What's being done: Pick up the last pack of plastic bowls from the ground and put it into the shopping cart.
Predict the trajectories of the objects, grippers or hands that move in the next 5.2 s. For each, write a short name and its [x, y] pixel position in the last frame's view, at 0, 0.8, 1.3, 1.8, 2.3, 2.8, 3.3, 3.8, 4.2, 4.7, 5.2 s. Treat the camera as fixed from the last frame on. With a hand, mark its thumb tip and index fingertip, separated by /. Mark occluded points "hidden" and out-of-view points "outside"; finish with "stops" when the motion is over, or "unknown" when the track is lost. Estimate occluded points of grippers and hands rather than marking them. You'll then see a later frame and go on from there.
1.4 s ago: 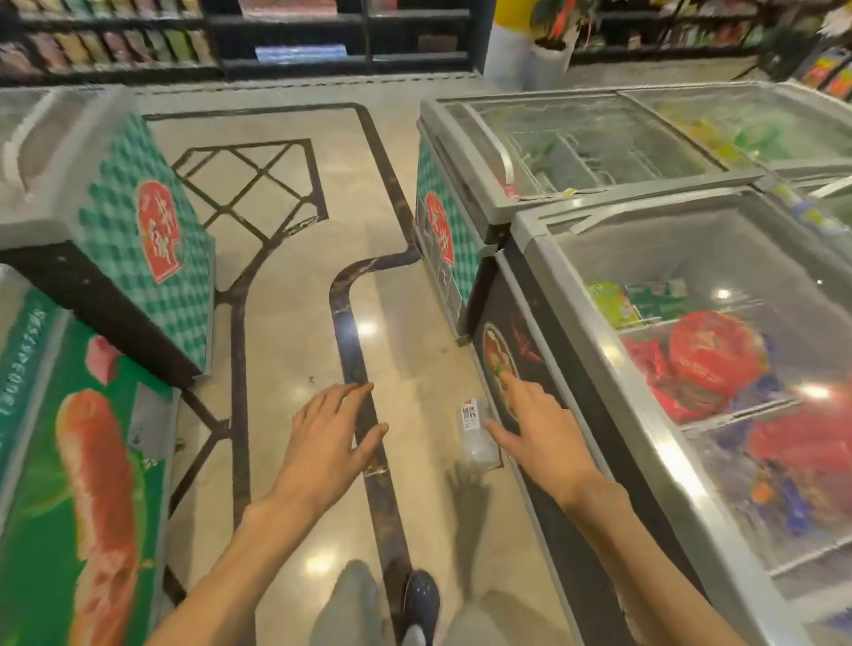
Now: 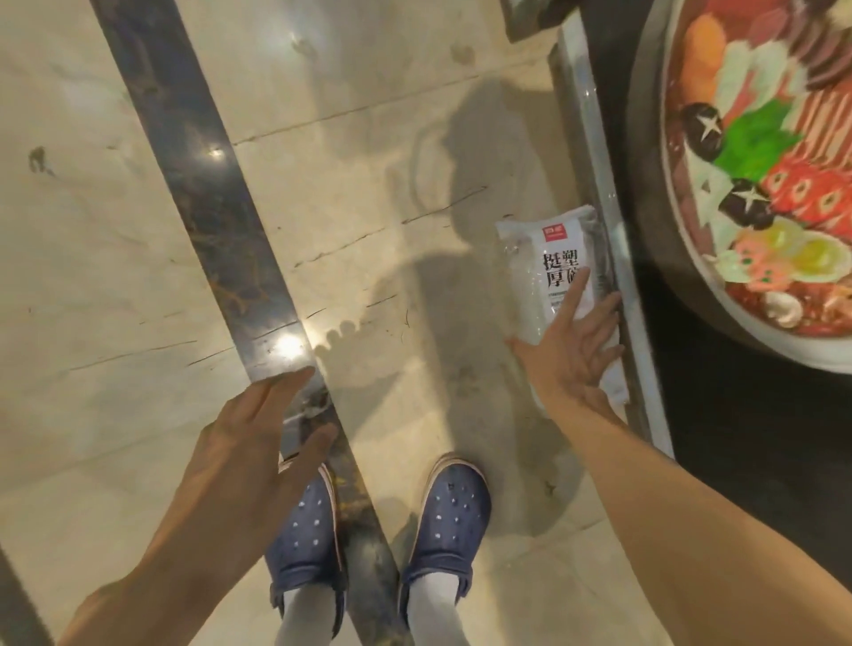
left hand: [329, 431]/[315, 372] [347, 408]/[326, 316] unknown
right hand: [497, 341]/[590, 274] [524, 319]/[634, 201] unknown

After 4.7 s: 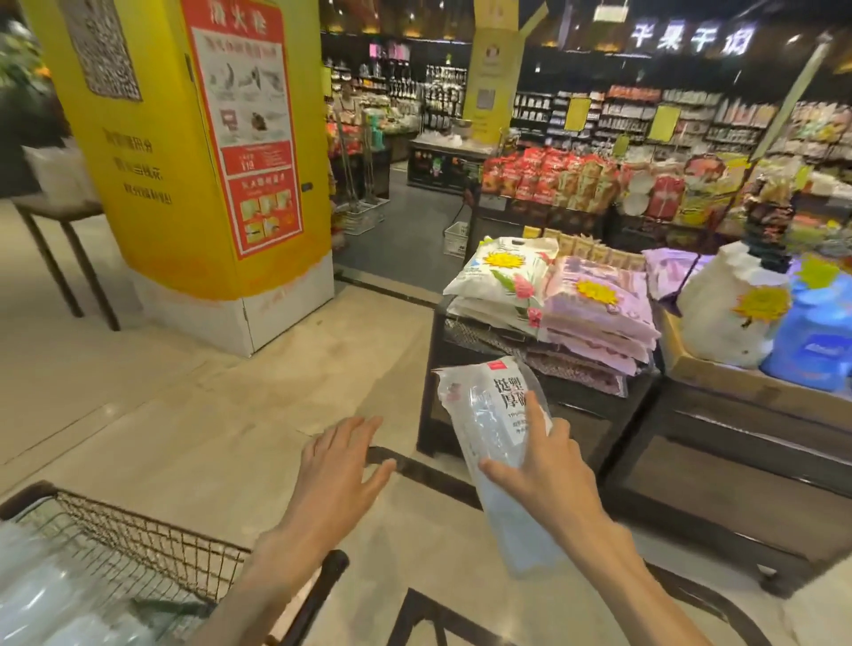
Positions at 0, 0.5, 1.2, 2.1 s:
clear pack of plastic bowls: [507, 462] [380, 317] [90, 363] outside
left hand: [392, 456]/[380, 414] [294, 343]/[264, 338] [34, 463]/outside outside
right hand: [476, 457]/[533, 386] [361, 318]/[372, 267] [80, 381]/[17, 323] outside

